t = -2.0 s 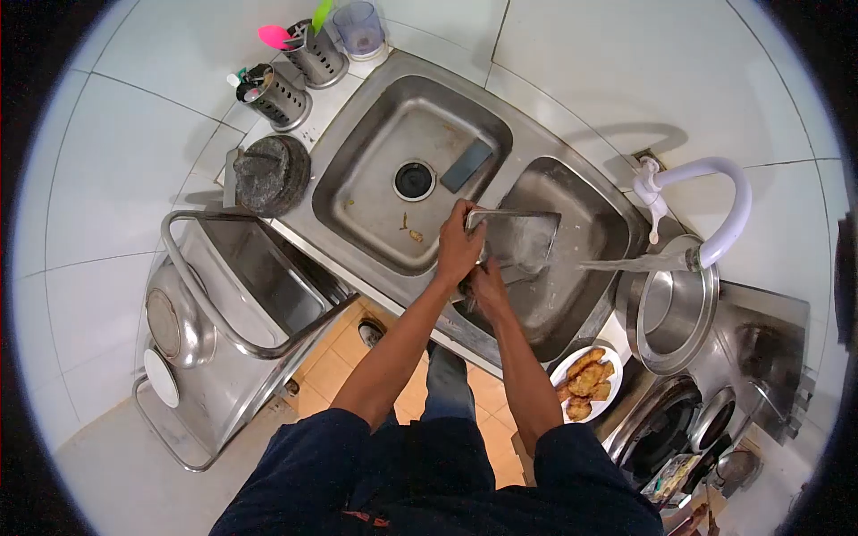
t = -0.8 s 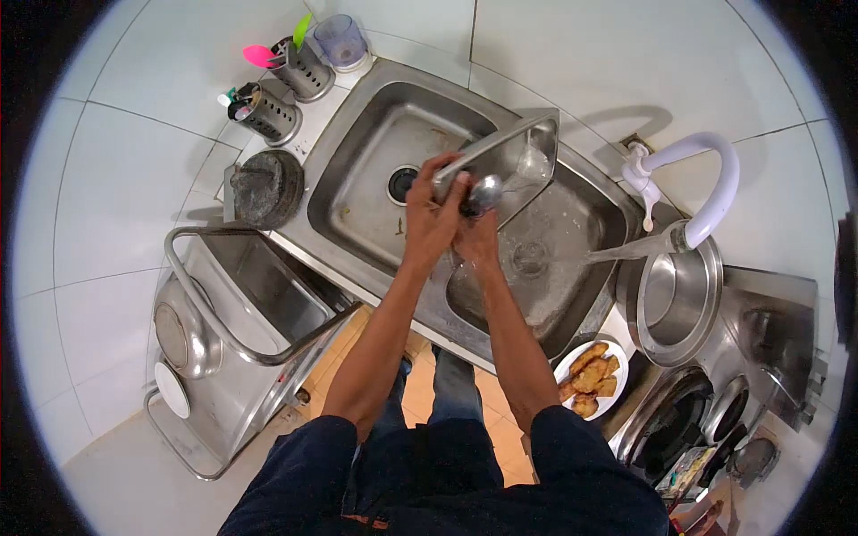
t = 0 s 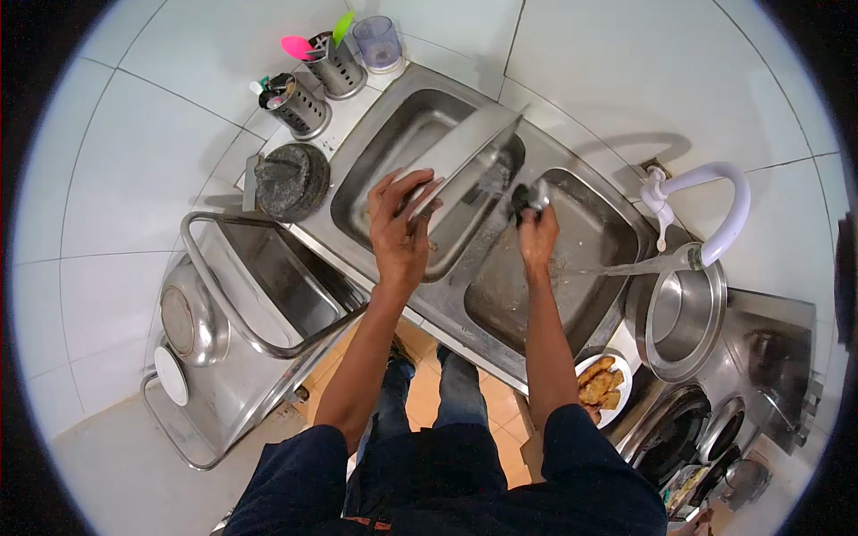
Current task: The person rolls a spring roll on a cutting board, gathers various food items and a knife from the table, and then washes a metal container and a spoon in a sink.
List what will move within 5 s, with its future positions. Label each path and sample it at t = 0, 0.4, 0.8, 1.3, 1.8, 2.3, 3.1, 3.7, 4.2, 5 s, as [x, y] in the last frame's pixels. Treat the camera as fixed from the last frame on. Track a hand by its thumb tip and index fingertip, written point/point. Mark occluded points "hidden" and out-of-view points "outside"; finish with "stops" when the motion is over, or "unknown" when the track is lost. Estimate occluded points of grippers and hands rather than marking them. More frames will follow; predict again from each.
rectangular steel container: [456, 180] [423, 160] [428, 184] [410, 204] [404, 209] [384, 213] [412, 250] [410, 258] [406, 269] [375, 260]
metal spoon: [539, 197] [565, 257] [636, 236] [680, 203] [624, 242] [566, 277] [424, 258] [392, 312] [388, 314] [380, 294]
dark green leafy clump: [521, 201] [553, 274] [596, 256] [657, 228] [662, 225] [554, 296] [375, 294] [367, 295] [361, 295] [357, 277]
white faucet handle: [664, 225] [664, 225] [664, 225] [664, 207] stops
left hand: [429, 203]/[435, 184] [399, 203]/[400, 185] [400, 214]/[395, 194] [386, 224]/[381, 205] [375, 222]/[375, 208] [328, 226]/[328, 219] [330, 280]/[341, 273] [326, 283]/[338, 277] [321, 289]/[330, 287] [294, 285]/[309, 275]
right hand: [526, 212]/[531, 203] [560, 262]/[566, 259] [622, 249]/[627, 248] [672, 214]/[673, 225] [682, 208]/[678, 223] [561, 286]/[571, 286] [403, 289]/[372, 283] [388, 297]/[364, 280] [374, 315]/[363, 286] [554, 420]/[548, 414]

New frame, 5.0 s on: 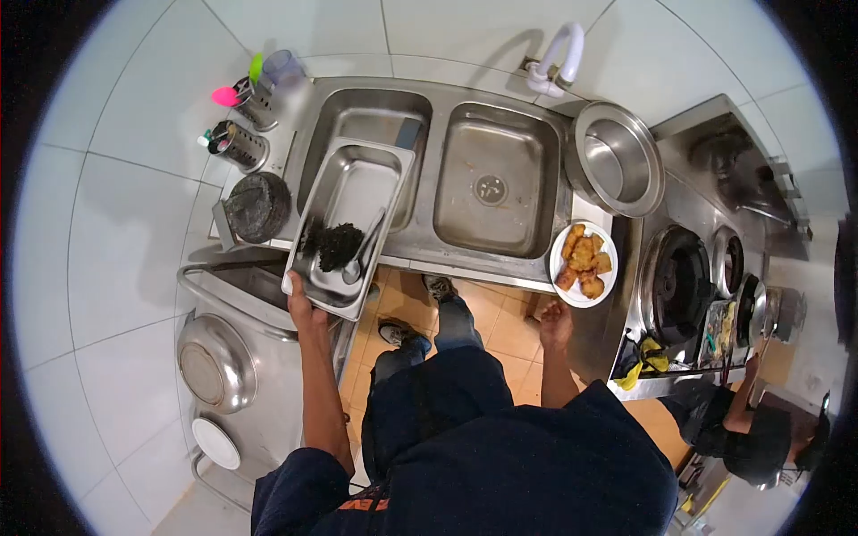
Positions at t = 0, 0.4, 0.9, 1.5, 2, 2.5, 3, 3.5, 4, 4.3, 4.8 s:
rectangular steel container: [349, 225] [347, 224] [341, 222] [344, 210] [325, 210] [308, 211] [313, 211] [309, 210] [255, 256] [233, 355] [302, 505]
metal spoon: [363, 251] [361, 250] [355, 253] [357, 240] [341, 239] [326, 240] [332, 241] [329, 239] [290, 283] [264, 357] [322, 501]
dark green leafy clump: [339, 245] [337, 244] [333, 242] [336, 230] [317, 233] [303, 236] [309, 237] [307, 237] [264, 283] [244, 371] [314, 511]
white plate of fried food: [583, 264] [583, 264] [586, 266] [589, 276] [600, 307] [590, 272] [590, 266] [589, 264] [582, 267] [582, 267] hidden
left hand: [291, 271]/[300, 263] [288, 271]/[297, 262] [285, 267]/[298, 259] [284, 257]/[296, 248] [270, 262]/[283, 254] [253, 270]/[268, 257] [262, 273]/[277, 260] [264, 275]/[277, 262] [241, 339]/[252, 322] [246, 426]/[247, 407] [329, 533]/[325, 525]
right hand: [563, 303]/[555, 301] [574, 300]/[576, 293] [578, 301]/[585, 293] [582, 316]/[589, 308] [593, 345]/[597, 337] [584, 309]/[589, 301] [587, 305]/[592, 296] [589, 309]/[589, 302] [519, 319]/[519, 324] [475, 302]/[475, 301] [314, 422]/[314, 417]

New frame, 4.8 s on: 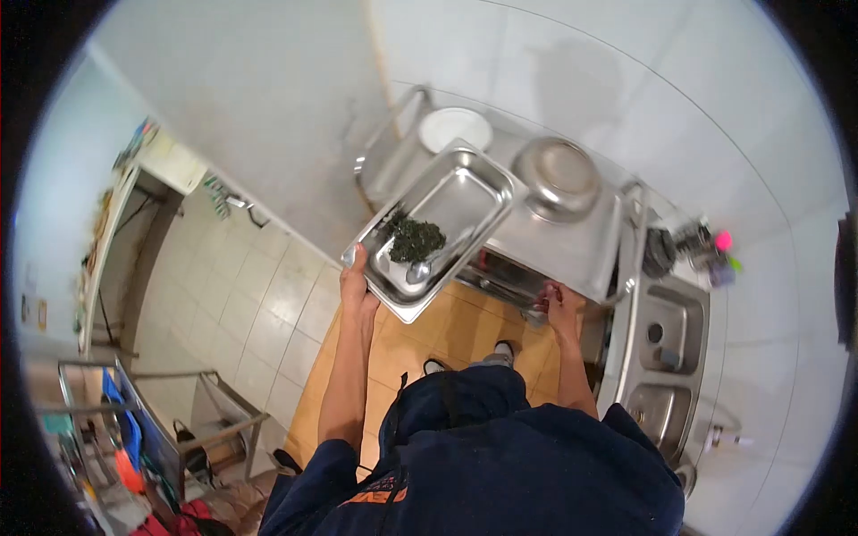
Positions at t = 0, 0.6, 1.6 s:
rectangular steel container: [437, 228] [301, 298] [172, 241]
metal spoon: [437, 259] [303, 325] [167, 258]
dark green leafy clump: [416, 240] [288, 311] [163, 243]
left hand: [360, 244]/[368, 242] [249, 313]/[260, 309] [161, 267]/[170, 260]
right hand: [550, 285]/[543, 285] [340, 251]/[357, 263] [191, 233]/[207, 244]

